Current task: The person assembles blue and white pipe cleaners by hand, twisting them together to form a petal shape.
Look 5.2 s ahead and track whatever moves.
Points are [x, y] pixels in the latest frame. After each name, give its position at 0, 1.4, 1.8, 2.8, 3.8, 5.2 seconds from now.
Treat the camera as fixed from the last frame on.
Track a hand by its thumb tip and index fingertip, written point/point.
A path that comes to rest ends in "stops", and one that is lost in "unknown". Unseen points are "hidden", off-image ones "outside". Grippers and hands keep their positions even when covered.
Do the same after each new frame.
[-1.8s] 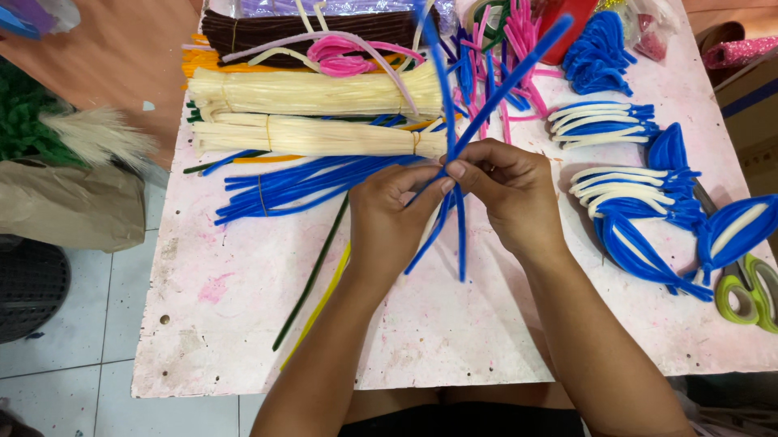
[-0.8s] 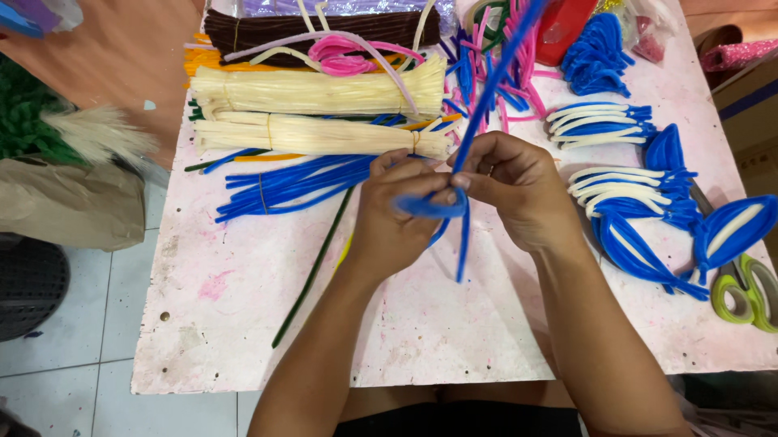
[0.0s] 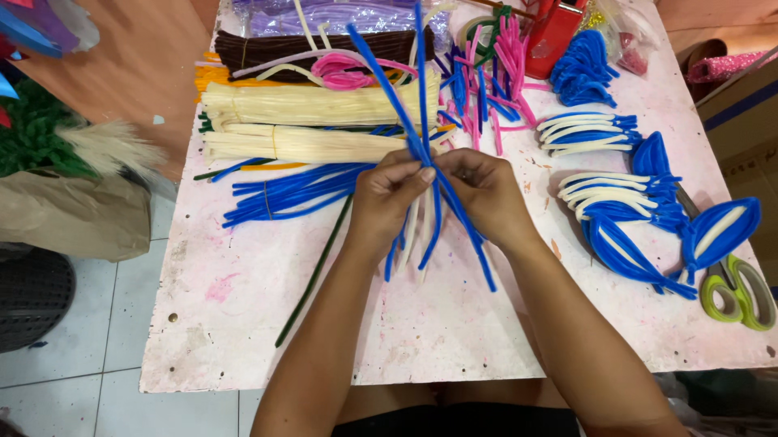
blue and white pipe cleaner petal: [429, 172] [444, 186] [436, 176] [436, 183] [430, 178] [453, 190]
left hand: [436, 171]/[436, 165] [443, 194]/[442, 189] [436, 186]/[436, 185] [435, 188]/[437, 188] [432, 184]/[432, 185] [443, 190]/[451, 190]
right hand: [433, 174]/[430, 162] [551, 111]/[549, 107] [440, 167]/[440, 158] [445, 185]/[441, 178] [440, 187]/[438, 176] [456, 173]/[460, 180]

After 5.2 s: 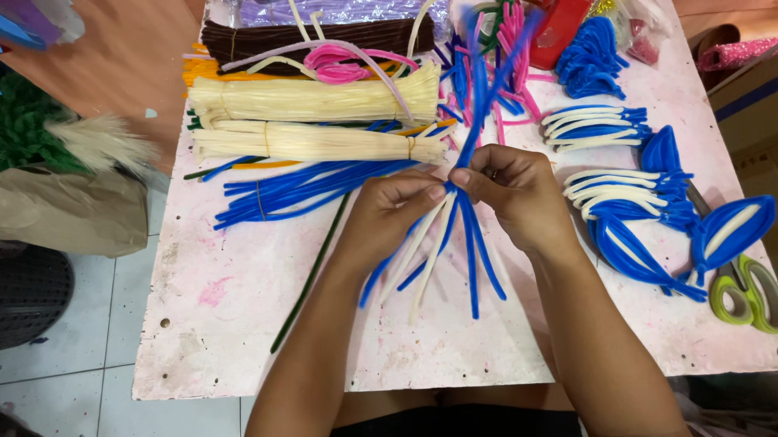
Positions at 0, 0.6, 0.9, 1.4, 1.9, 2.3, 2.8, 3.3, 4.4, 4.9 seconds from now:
blue and white pipe cleaner petal: [452, 191] [445, 199] [451, 197] [455, 195] [455, 194] [458, 191] [451, 202] [436, 200] [478, 214] [470, 228]
left hand: [441, 191]/[449, 192] [442, 207]/[442, 194] [446, 204]/[455, 204] [457, 201]/[458, 205] [453, 202]/[464, 216] [454, 183]/[470, 202] [452, 192]/[461, 220] [440, 187]/[443, 211] [476, 214]/[467, 227] [471, 219]/[474, 253]
right hand: [456, 173]/[460, 179] [447, 183]/[453, 185] [452, 186]/[459, 186] [453, 178]/[462, 180] [453, 186]/[462, 186] [457, 172]/[465, 174] [460, 196]/[461, 180] [452, 183]/[448, 171] [485, 206]/[482, 211] [480, 221]/[477, 216]

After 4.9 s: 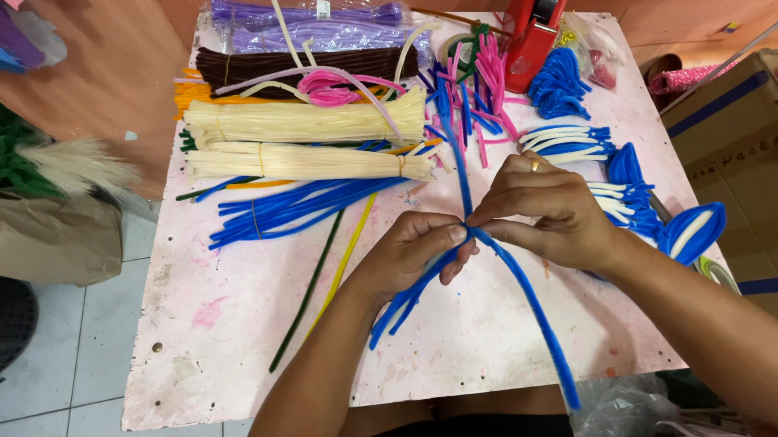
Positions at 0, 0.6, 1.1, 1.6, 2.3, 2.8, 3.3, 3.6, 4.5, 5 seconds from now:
blue and white pipe cleaner petal: [463, 237] [452, 204] [460, 219] [432, 206] [425, 219] [417, 222] [415, 216] [420, 211] [411, 210] [407, 206]
left hand: [463, 229]/[467, 260] [457, 209]/[456, 226] [467, 202]/[456, 193] [423, 174]/[422, 176] [421, 179]/[426, 181] [422, 186]/[426, 193] [407, 165]/[415, 167] [404, 162]/[412, 158] [396, 163]/[403, 159] [388, 157]/[393, 154]
right hand: [473, 230]/[471, 225] [459, 198]/[456, 209] [480, 182]/[475, 189] [453, 176]/[440, 173] [435, 201]/[433, 198] [448, 207]/[444, 214] [436, 206]/[428, 223] [438, 205]/[422, 227] [419, 220]/[419, 233] [408, 226]/[402, 249]

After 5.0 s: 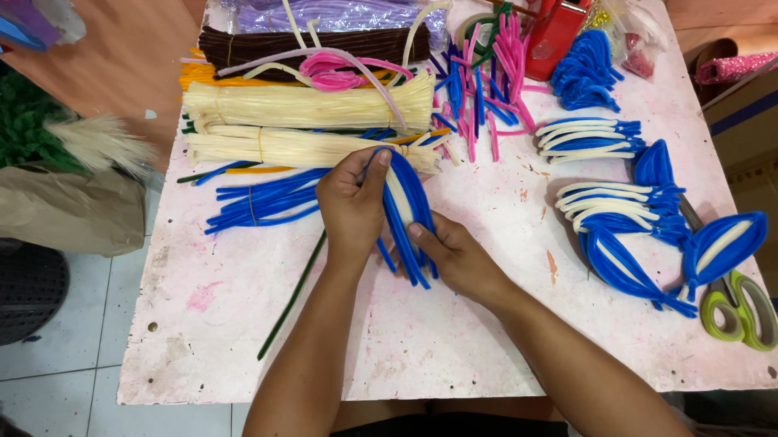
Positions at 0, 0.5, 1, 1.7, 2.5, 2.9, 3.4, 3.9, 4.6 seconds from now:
blue and white pipe cleaner petal: [401, 204] [413, 193] [409, 191] [401, 192] [405, 195] [401, 199] [402, 206] [422, 188] [438, 180]
left hand: [383, 150]/[389, 148] [398, 172]/[397, 157] [393, 179]/[387, 175] [389, 170]/[382, 173] [387, 174]/[384, 176] [382, 174]/[382, 173] [378, 160]/[389, 150] [406, 178]/[418, 188] [430, 178]/[441, 203]
right hand: [401, 225]/[394, 249] [424, 216]/[417, 236] [434, 209]/[425, 227] [418, 220]/[413, 230] [432, 219]/[426, 236] [421, 228]/[412, 244] [404, 233]/[391, 248] [421, 221]/[422, 236] [427, 218]/[414, 233]

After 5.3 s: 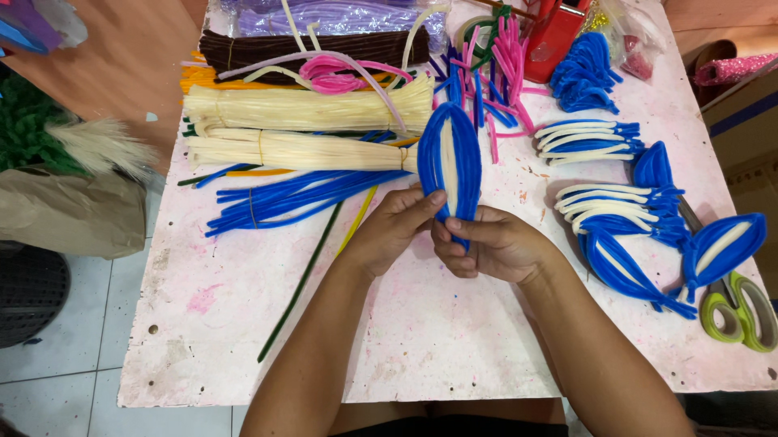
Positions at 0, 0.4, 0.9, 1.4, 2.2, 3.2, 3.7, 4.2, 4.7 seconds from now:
blue and white pipe cleaner petal: [449, 168] [425, 193] [382, 179] [381, 177] [395, 164] [405, 167] [395, 177] [382, 183] [399, 182]
left hand: [440, 195]/[455, 211] [482, 232]/[509, 216] [440, 181]/[467, 162] [438, 178]/[459, 163] [437, 181]/[454, 168] [367, 154]/[374, 152] [364, 148]/[366, 143] [433, 183]/[418, 221] [390, 152]/[387, 151]
right hand: [444, 223]/[444, 240] [444, 261]/[451, 273] [422, 227]/[424, 197] [428, 218]/[429, 205] [430, 211]/[435, 205] [441, 206]/[437, 211] [429, 213]/[429, 218] [428, 215]/[433, 208] [445, 206]/[444, 207]

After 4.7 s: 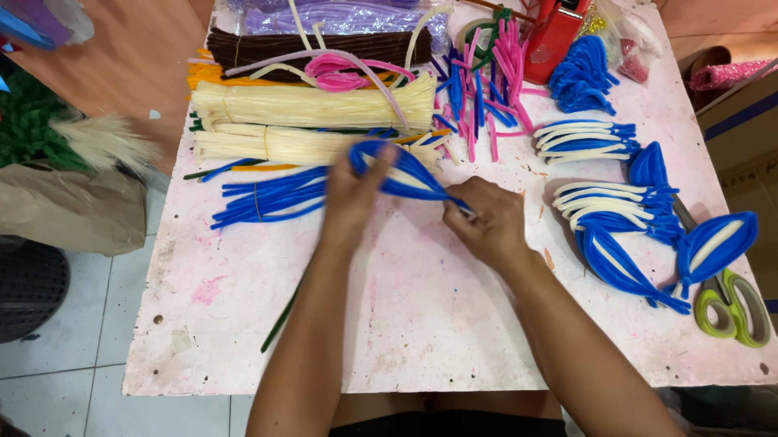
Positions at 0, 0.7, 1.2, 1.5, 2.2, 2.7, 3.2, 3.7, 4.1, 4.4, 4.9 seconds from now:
blue and white pipe cleaner petal: [400, 175] [393, 257] [392, 276] [400, 254] [442, 235] [448, 238] [453, 230] [437, 137] [418, 151] [464, 175] [473, 202]
left hand: [392, 145]/[389, 145] [438, 232]/[441, 231] [431, 255]/[437, 254] [439, 222]/[440, 226] [431, 239]/[426, 241] [445, 241]/[445, 241] [448, 228]/[450, 228] [435, 201]/[432, 186] [437, 202]/[441, 207] [447, 227]/[449, 229] [453, 242]/[455, 243]
right hand: [444, 199]/[443, 200] [438, 222]/[430, 204] [438, 231]/[437, 225] [441, 204]/[431, 208] [440, 229]/[442, 229] [457, 235]/[456, 230] [458, 228]/[476, 231] [463, 197]/[447, 209] [433, 210]/[418, 219] [460, 202]/[458, 174] [444, 193]/[449, 186]

